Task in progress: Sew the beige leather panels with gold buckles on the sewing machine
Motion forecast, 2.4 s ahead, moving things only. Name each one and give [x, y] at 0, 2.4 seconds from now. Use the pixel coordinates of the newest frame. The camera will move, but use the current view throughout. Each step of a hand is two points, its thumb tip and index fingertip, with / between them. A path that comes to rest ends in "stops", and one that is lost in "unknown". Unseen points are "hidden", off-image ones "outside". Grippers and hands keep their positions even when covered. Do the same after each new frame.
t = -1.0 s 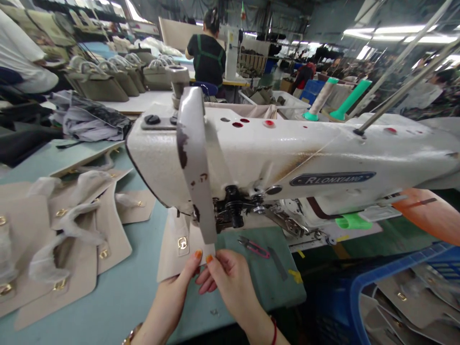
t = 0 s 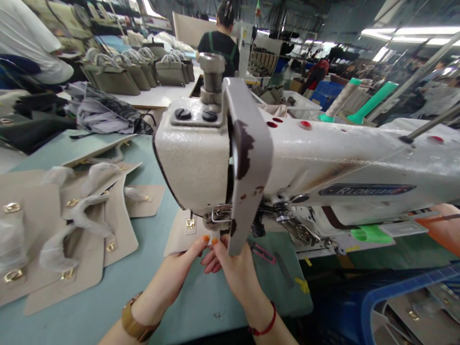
beige leather panel with gold buckles: [190, 230] [156, 247]
left hand: [205, 237]/[209, 241] [193, 251]/[205, 222]

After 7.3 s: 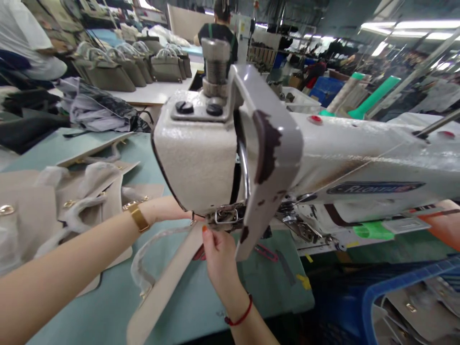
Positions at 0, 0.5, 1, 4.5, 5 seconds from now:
beige leather panel with gold buckles: [171, 278] [167, 290] [209, 297] hidden [186, 209]
right hand: [206, 228]/[201, 250] [207, 229]/[205, 251] [215, 231]/[215, 248] unknown

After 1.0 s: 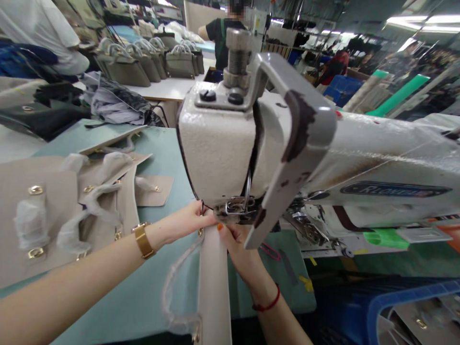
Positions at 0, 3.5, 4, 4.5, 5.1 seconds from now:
beige leather panel with gold buckles: [212, 287] hidden [193, 202] [207, 180] [207, 180]
beige leather panel with gold buckles: [122, 201] [122, 201] [122, 201] [123, 204] [174, 269]

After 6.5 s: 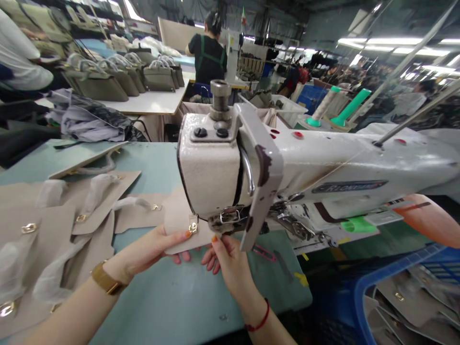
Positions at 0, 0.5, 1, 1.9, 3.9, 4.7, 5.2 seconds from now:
beige leather panel with gold buckles: [185, 220] [183, 218] [180, 217] [180, 213] [179, 251] [179, 251] [176, 249]
pink thread snips: [264, 253] [264, 253] [264, 253] [264, 253] [249, 266] [257, 254] [261, 265]
left hand: [191, 232]/[197, 237] [192, 233]/[191, 246] [192, 227]/[189, 245] [190, 233]/[185, 249] [163, 195]/[166, 207] unknown
right hand: [214, 235]/[206, 254] [214, 232]/[203, 251] [213, 229]/[196, 257] [208, 228]/[194, 252] [249, 266]/[246, 257] [259, 262]/[257, 256] [222, 245]/[212, 251]

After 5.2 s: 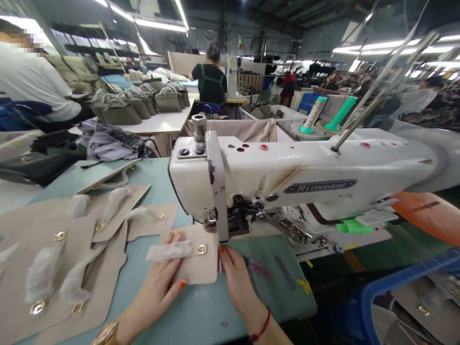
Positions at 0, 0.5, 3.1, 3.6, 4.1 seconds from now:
beige leather panel with gold buckles: [180, 255] [173, 271] [164, 255] stops
left hand: [183, 280]/[186, 250] [185, 235]/[191, 252] [200, 245]/[204, 235] [203, 237]/[208, 233] [201, 243]/[205, 231]
right hand: [220, 249]/[211, 255] [214, 248]/[208, 254] [215, 255]/[209, 267] [216, 252]/[205, 266] [215, 254]/[205, 265]

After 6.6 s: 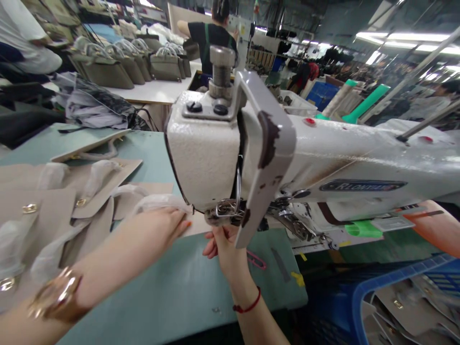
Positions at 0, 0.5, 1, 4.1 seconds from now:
beige leather panel with gold buckles: [169, 211] [167, 230] [165, 228] [198, 288]
right hand: [214, 220]/[205, 238] [213, 222]/[205, 240] [211, 246]/[200, 265] [214, 268]/[209, 282]

